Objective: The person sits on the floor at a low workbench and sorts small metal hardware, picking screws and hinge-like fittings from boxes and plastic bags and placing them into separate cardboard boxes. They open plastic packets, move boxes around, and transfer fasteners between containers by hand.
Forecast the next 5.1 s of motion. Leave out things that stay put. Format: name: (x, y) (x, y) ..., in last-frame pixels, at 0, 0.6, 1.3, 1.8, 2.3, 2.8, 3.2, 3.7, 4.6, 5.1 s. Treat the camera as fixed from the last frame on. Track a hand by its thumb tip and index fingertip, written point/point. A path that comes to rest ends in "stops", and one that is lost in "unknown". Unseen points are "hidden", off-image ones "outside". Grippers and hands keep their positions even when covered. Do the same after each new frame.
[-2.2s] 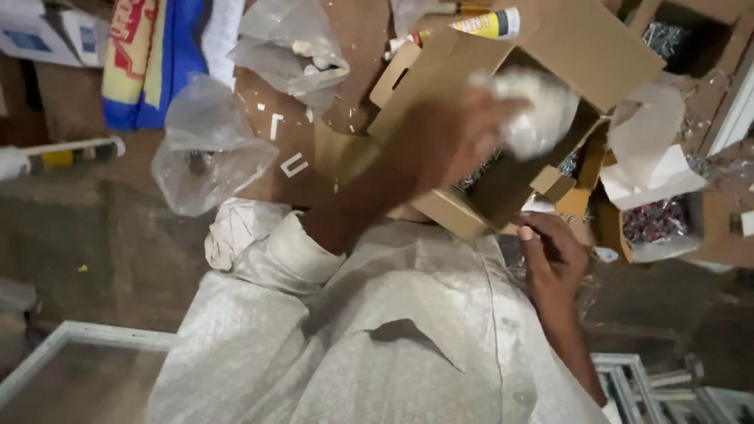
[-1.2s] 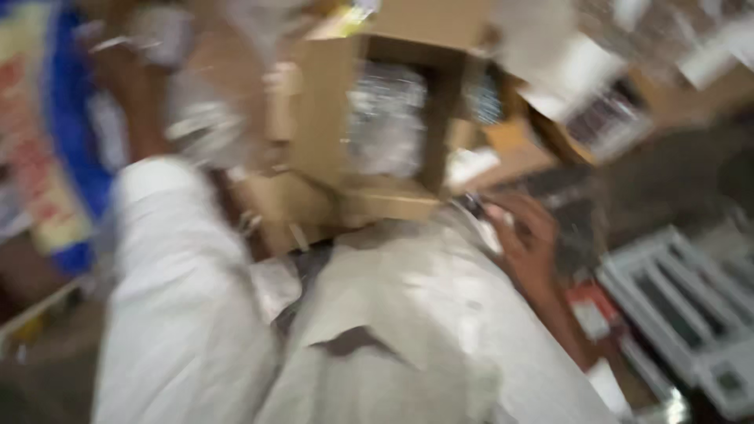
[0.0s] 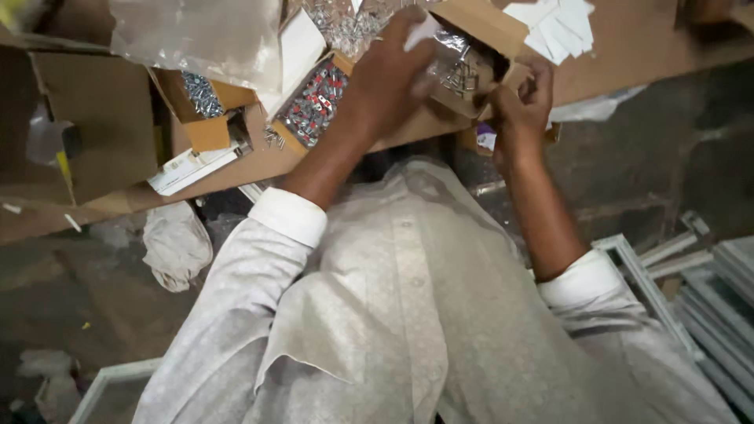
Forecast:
small cardboard box with blue-white label: (469, 57) outside outside (528, 35) (444, 51) (463, 89) (468, 83) hidden hidden hidden
small clear plastic screw packet: (454, 61) (441, 33) outside stops
left hand: (428, 81)/(436, 56) outside (350, 15)/(356, 3) (355, 98)/(361, 82) (399, 19)/outside (415, 81)/(408, 72) (417, 82)/(411, 75) (343, 119)/(338, 106) (353, 125)/(345, 114) (347, 139)/(341, 130)
right hand: (497, 88)/(521, 60) (463, 51)/(460, 11) outside (525, 70)/(561, 47) (481, 99)/(493, 51) (504, 114)/(501, 66) (513, 84)/(508, 58) outside outside (435, 3)/outside

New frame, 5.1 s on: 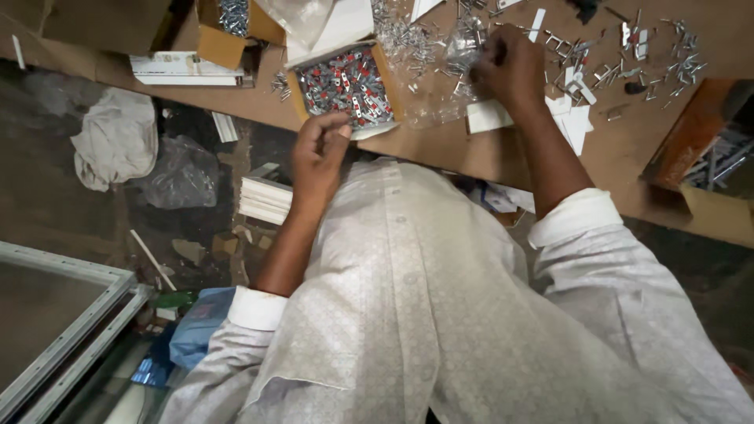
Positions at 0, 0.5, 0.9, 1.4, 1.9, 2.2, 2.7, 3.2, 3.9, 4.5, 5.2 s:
small clear plastic screw packet: (465, 47) (479, 51) (462, 14) (485, 14) (552, 38) (546, 50) (536, 64) (534, 63) hidden hidden hidden
left hand: (347, 129)/(345, 119) (333, 111)/(331, 99) (306, 89)/(308, 78) (335, 101)/(336, 90) (361, 119)/(362, 109) (394, 124)/(393, 109) (465, 54)/(460, 57) (449, 64)/(448, 55) (344, 126)/(346, 115) (337, 125)/(315, 102) (287, 114)/(282, 99)
right hand: (475, 60)/(487, 51) (513, 45)/(518, 40) (570, 4)/outside (577, 18)/(557, 1) (627, 28)/(625, 25) (622, 35)/(630, 32) (605, 65)/(615, 59) (606, 59)/(620, 51) (711, 54)/(717, 46) (464, 105)/(458, 94) (341, 104)/(339, 98)

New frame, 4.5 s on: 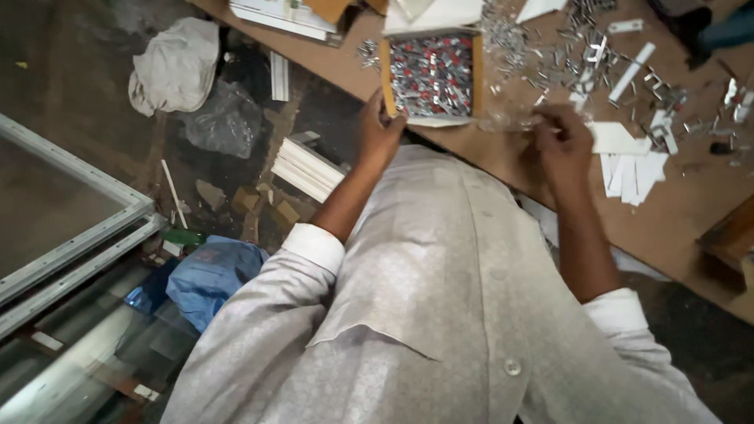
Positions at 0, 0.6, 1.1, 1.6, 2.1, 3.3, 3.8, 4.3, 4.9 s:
left hand: (405, 110)/(390, 82) (359, 87)/(358, 71) (223, 37)/(224, 39) outside unknown
right hand: (540, 122)/(537, 110) (422, 89)/(423, 82) (222, 29)/outside outside outside outside outside outside outside

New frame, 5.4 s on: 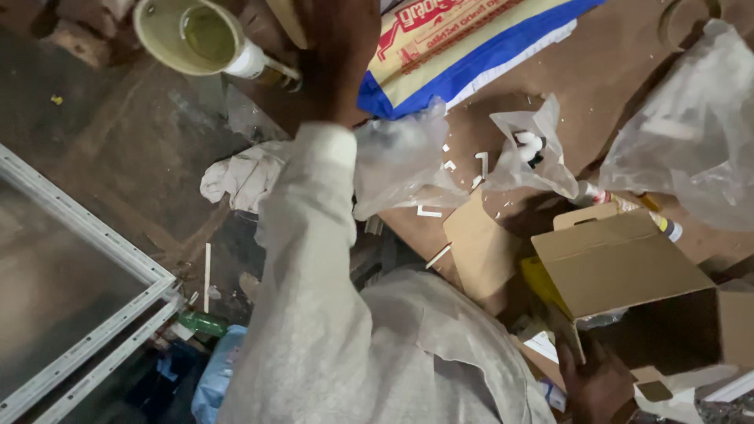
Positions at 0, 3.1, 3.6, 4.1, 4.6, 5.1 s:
right hand: (558, 345)/(570, 334) (560, 339)/(580, 332) (554, 341)/(577, 329) (548, 308)/(568, 297) (538, 330)/(558, 315) (536, 341)/(559, 337)

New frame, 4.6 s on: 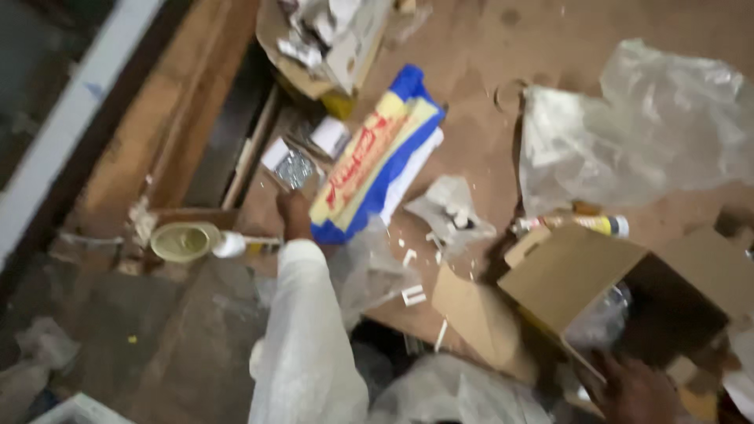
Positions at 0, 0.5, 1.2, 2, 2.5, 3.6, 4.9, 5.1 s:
blue-white box full of silver screws: (291, 166) (283, 171) (277, 172) (519, 329) outside outside outside outside
left hand: (297, 178)/(292, 176) (288, 186)/(290, 188) (278, 189)/(283, 189) (489, 329)/(485, 318) outside outside outside outside
right hand: (589, 376)/(600, 351) (579, 384)/(598, 370) (579, 387)/(600, 379) outside/(672, 388) outside outside outside outside

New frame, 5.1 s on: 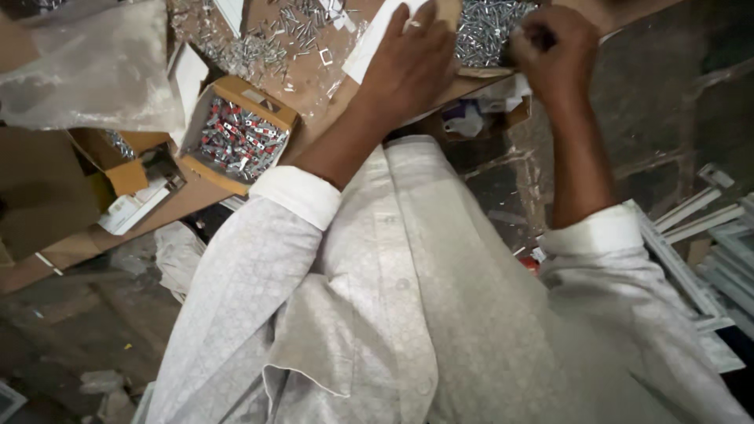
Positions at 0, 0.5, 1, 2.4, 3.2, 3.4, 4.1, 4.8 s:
blue-white box full of silver screws: (489, 33) (496, 40) (480, 36) (484, 31) (475, 17) (487, 11) (496, 30) (494, 27)
left hand: (453, 64)/(452, 38) (458, 44)/(460, 42) (450, 42)/(444, 35) (366, 122)/(367, 105) (349, 94)/(346, 79) (348, 89)/(346, 77) (322, 128)/(322, 117) (326, 135)/(324, 123)
right hand: (515, 35)/(520, 32) (515, 43)/(516, 36) (478, 61)/(485, 54) (500, 36)/(508, 21) outside outside (511, 28)/(523, 16) (515, 23)/(521, 15)

